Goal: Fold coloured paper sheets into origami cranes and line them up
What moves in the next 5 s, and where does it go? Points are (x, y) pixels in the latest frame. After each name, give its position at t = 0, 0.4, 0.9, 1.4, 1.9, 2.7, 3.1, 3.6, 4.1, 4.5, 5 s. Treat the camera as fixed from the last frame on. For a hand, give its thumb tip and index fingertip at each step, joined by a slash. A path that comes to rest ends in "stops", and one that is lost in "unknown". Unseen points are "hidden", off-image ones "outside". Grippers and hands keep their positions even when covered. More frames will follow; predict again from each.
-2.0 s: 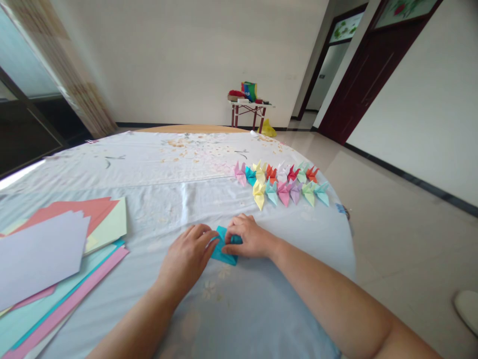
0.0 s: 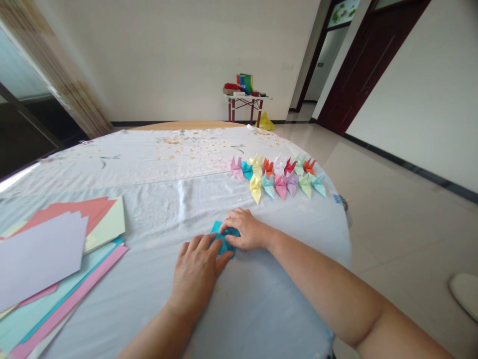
left hand: (229, 253)/(225, 247) (228, 256)/(226, 245) (228, 256)/(228, 244) (226, 272)/(225, 245) (226, 282)/(228, 251) (224, 274)/(226, 253) (222, 275)/(229, 252) (221, 279)/(234, 255) (221, 275)/(234, 254) stops

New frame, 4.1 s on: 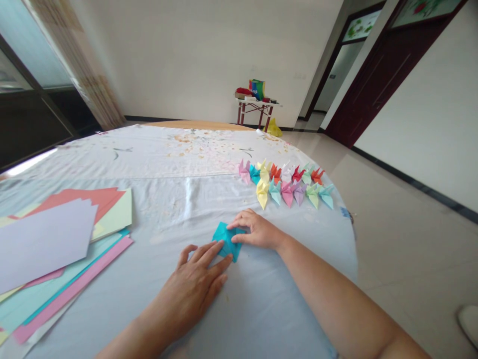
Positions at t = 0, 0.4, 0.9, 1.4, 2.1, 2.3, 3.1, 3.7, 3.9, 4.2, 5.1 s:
left hand: (224, 278)/(238, 257) (224, 278)/(235, 260) (224, 275)/(236, 259) (222, 277)/(235, 261) (219, 238)/(214, 236) (221, 236)/(217, 234) (228, 227)/(226, 227) (227, 224)/(225, 221) (226, 224)/(227, 221) (228, 225)/(232, 225) (229, 226)/(232, 227)
right hand: (232, 242)/(227, 229) (230, 245)/(226, 231) (230, 244)/(223, 231) (231, 255)/(223, 233) (228, 243)/(228, 225) (230, 241)/(232, 224) (233, 228)/(231, 222) (234, 225)/(232, 220) (234, 225)/(232, 221) (236, 226)/(233, 224) (236, 225)/(236, 224)

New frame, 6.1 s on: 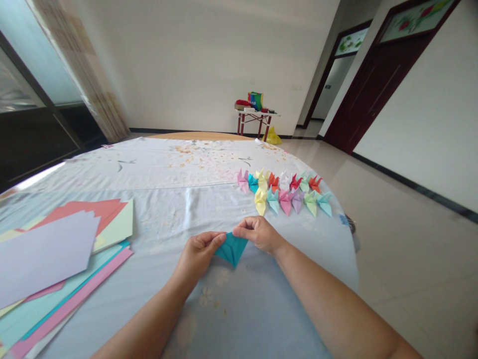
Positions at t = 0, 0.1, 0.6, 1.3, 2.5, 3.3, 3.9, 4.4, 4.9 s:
turquoise folded origami paper: (232, 248) (231, 247) (230, 244) (232, 245) (223, 240) (229, 249) (229, 249) (227, 250) (225, 251)
left hand: (228, 236)/(230, 237) (227, 235)/(232, 237) (221, 231)/(230, 229) (230, 241)/(227, 227) (220, 229)/(225, 224) (226, 248)/(230, 241) (227, 260)/(231, 246) (227, 262)/(231, 247) (225, 266)/(230, 245)
right hand: (234, 233)/(236, 235) (235, 232)/(235, 234) (237, 236)/(231, 221) (236, 228)/(234, 231) (235, 231)/(231, 219) (234, 242)/(229, 232) (250, 243)/(237, 240) (238, 244)/(236, 239) (230, 245)/(234, 238)

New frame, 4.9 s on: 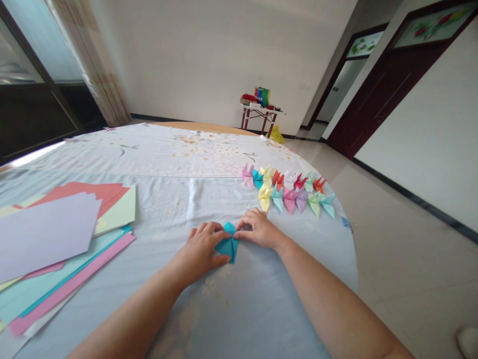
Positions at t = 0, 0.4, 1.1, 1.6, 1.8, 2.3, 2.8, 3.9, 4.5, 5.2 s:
left hand: (229, 259)/(234, 238) (229, 259)/(241, 257) (227, 261)/(239, 263) (223, 264)/(241, 259) (221, 263)/(240, 264) (221, 267)/(236, 272) (229, 277)/(242, 258) (226, 273)/(240, 261) (228, 261)/(242, 246) (217, 242)/(224, 244)
right hand: (233, 238)/(237, 232) (233, 238)/(237, 232) (233, 237)/(238, 232) (233, 238)/(238, 232) (233, 238)/(237, 232) (233, 238)/(237, 232) (232, 238)/(237, 232) (238, 231)/(243, 227) (234, 236)/(237, 228) (233, 242)/(229, 241)

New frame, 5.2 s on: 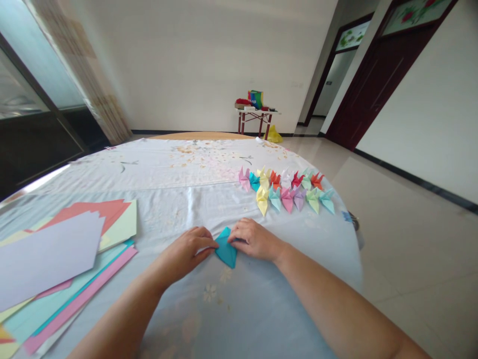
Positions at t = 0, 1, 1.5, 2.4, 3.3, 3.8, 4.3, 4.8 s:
turquoise folded origami paper: (226, 247) (230, 245) (231, 245) stops
left hand: (215, 249)/(223, 249) (224, 242)/(227, 236) (229, 272)/(232, 249) (231, 261)/(238, 245) (238, 255)/(238, 247) (242, 261)/(238, 247) (239, 265)/(238, 246) (235, 257)/(239, 248)
right hand: (232, 247)/(228, 246) (230, 256)/(230, 245) (235, 242)/(229, 244) (237, 239)/(233, 233) (237, 239)/(233, 232) (236, 239)/(233, 232) (236, 239)/(234, 233) (236, 240)/(230, 236)

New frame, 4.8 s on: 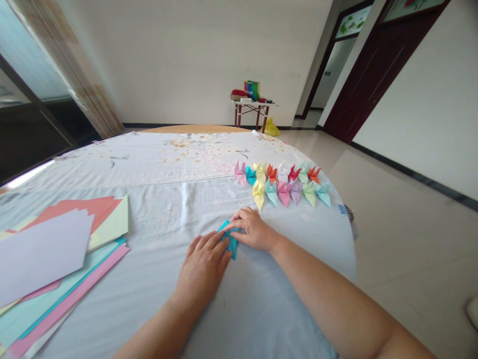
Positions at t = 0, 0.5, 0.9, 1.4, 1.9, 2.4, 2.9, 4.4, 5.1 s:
left hand: (230, 253)/(234, 243) (226, 255)/(231, 242) (226, 261)/(231, 247) (229, 268)/(236, 253) (229, 273)/(238, 263) (229, 251)/(234, 247) (229, 252)/(234, 249) (233, 273)/(241, 253) (222, 248)/(223, 227)
right hand: (231, 236)/(225, 231) (231, 236)/(224, 233) (231, 236)/(225, 232) (231, 236)/(225, 232) (231, 236)/(225, 233) (234, 232)/(230, 228) (233, 229)/(235, 230) (235, 229)/(239, 225) (230, 236)/(233, 224)

